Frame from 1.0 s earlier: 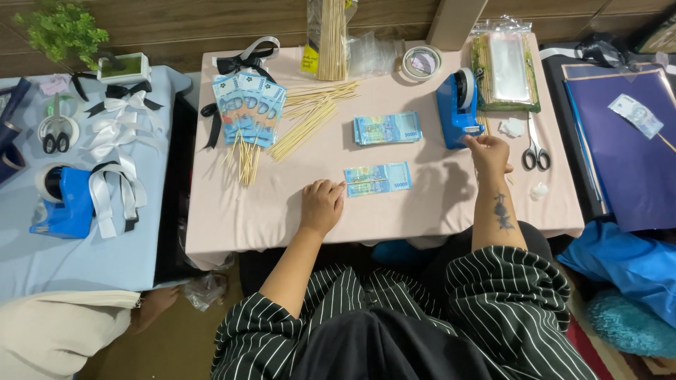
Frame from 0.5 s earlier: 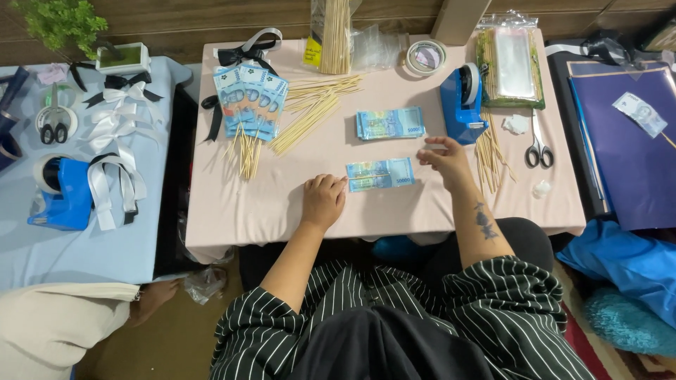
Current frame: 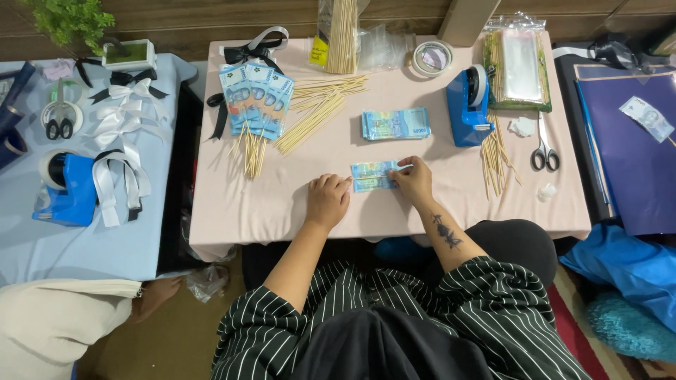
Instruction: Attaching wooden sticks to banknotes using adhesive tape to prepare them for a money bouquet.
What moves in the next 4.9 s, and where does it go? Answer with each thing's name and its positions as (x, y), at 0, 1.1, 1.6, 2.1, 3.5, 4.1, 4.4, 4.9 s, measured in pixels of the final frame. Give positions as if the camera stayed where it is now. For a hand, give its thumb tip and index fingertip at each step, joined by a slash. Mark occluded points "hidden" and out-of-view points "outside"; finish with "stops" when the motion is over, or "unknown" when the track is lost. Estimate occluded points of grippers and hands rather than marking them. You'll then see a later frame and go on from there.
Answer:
right hand: (392, 174)/(400, 166) (401, 170)/(403, 163) (394, 178)/(392, 173) (392, 177)/(389, 168) (485, 114)/(487, 118) (489, 126)/(493, 135) (484, 132)/(490, 141) (482, 132)/(487, 134)

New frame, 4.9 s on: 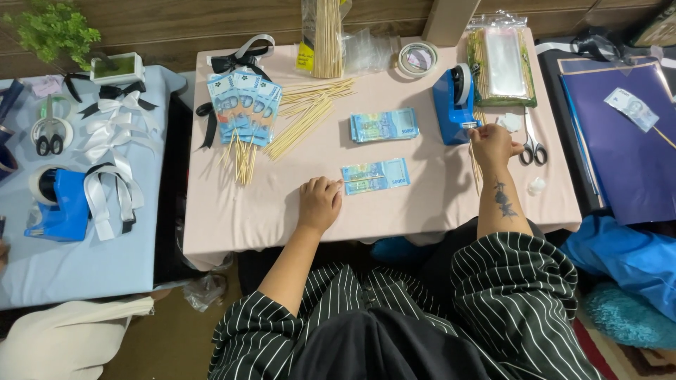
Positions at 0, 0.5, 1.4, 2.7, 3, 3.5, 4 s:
blue banknote: (375, 176) (375, 176) (376, 174) (371, 175) (375, 176) (373, 181) (358, 177)
thin wooden stick: (358, 180) (358, 181) (347, 182) (352, 179) (355, 181) (353, 185) (342, 185)
piece of clear tape: (468, 128) (467, 131) (356, 177) hidden hidden hidden hidden
right hand: (470, 130)/(474, 133) (469, 137)/(472, 138) (352, 181)/(359, 177) (354, 195)/(370, 180) (410, 173)/(417, 162) (425, 171)/(430, 163) (390, 172)/(391, 149)

